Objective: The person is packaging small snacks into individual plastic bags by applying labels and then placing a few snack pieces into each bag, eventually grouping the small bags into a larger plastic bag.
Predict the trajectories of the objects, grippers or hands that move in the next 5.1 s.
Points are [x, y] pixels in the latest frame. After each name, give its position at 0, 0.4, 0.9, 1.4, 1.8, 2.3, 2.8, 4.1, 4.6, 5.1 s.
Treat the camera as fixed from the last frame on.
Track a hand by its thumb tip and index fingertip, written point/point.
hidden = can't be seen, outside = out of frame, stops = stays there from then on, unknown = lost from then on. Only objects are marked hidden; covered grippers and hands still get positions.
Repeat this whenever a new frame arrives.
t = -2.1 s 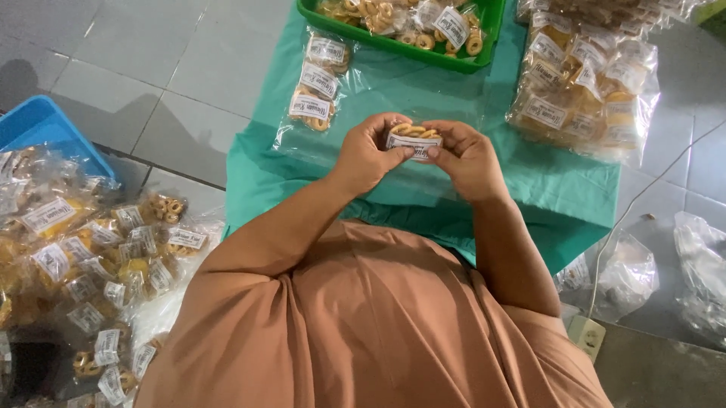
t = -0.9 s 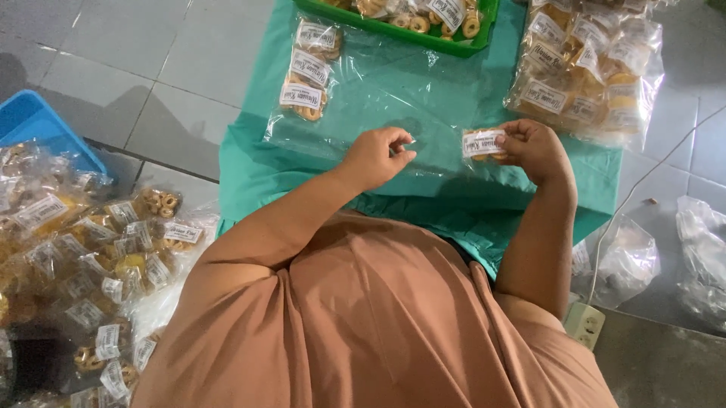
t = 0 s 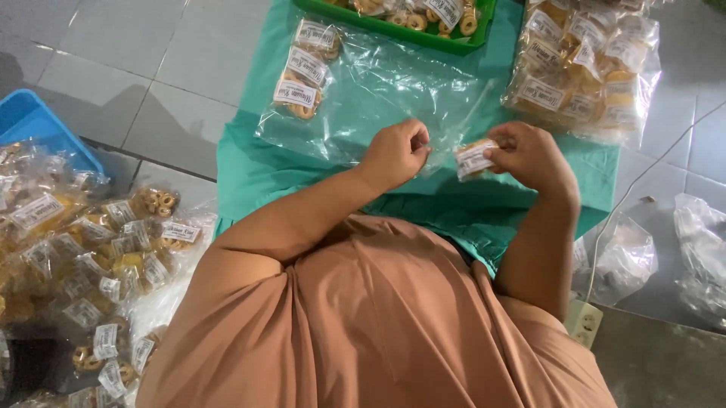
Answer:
small labeled packet of ring snacks: [478, 158] [433, 133] [387, 138] [388, 123] [434, 101] [402, 137] [380, 102] [334, 121] [323, 124] [304, 123]
large clear plastic bag with snack packets: [372, 100] [363, 100] [357, 103] [370, 114] [413, 101] [407, 106] [402, 111] [391, 123] [382, 126] [383, 127]
left hand: [427, 153]/[425, 144] [432, 154]/[428, 155] [432, 154]/[428, 156] [326, 117]/[320, 106] [306, 117]/[294, 106] [312, 129]/[302, 128] [323, 127]/[322, 133] [318, 126]/[320, 133] [314, 123]/[318, 133] [319, 124]/[321, 127]
right hand: [486, 150]/[486, 137] [438, 125]/[431, 116] [405, 146]/[403, 120] [403, 130]/[420, 72] [448, 111]/[494, 53] [422, 133]/[410, 116] [394, 108]/[393, 91] [359, 124]/[357, 108] [350, 126]/[346, 117] [346, 141]/[334, 134]

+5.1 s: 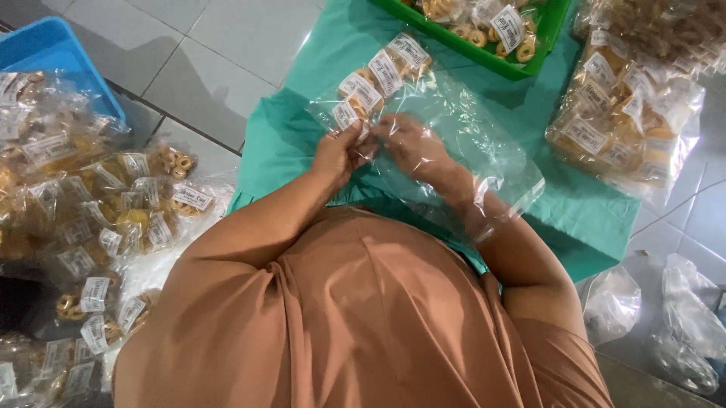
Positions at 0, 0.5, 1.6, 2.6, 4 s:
large clear plastic bag with snack packets: [427, 136] [426, 135] [428, 138] [430, 115] [429, 108]
left hand: [361, 119]/[360, 123] [361, 118]/[361, 125] [314, 119]/[301, 113] [396, 103]/[390, 54] [400, 124]/[398, 85]
right hand: [387, 142]/[376, 132] [378, 145]/[365, 125] [409, 156]/[403, 119] [477, 146]/[474, 117] [460, 139]/[475, 112]

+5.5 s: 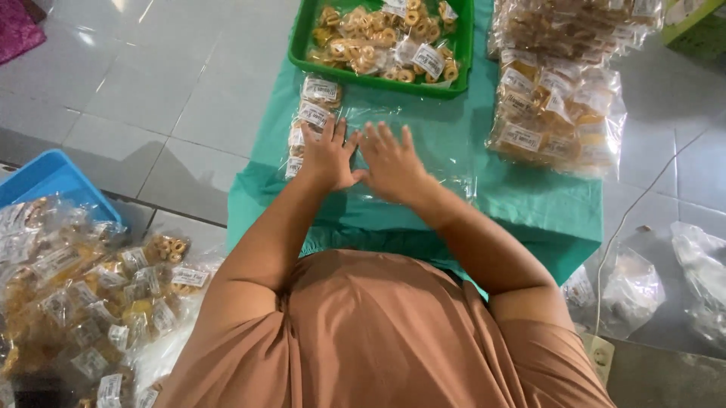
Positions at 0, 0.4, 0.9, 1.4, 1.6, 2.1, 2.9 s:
small labeled packet of ring snacks: hidden hidden hidden hidden hidden [381, 58] [388, 129]
left hand: [366, 175]/[357, 134] [368, 176]/[358, 131] [350, 155]/[340, 123] [354, 157]/[339, 122] [354, 158]/[339, 123] [350, 158]/[337, 122] [359, 142]/[346, 103]
right hand: [355, 174]/[361, 134] [415, 177]/[428, 148] [350, 155]/[354, 122] [423, 143]/[429, 121] [432, 144]/[444, 120] [363, 113]/[362, 87] [436, 136]/[418, 122]

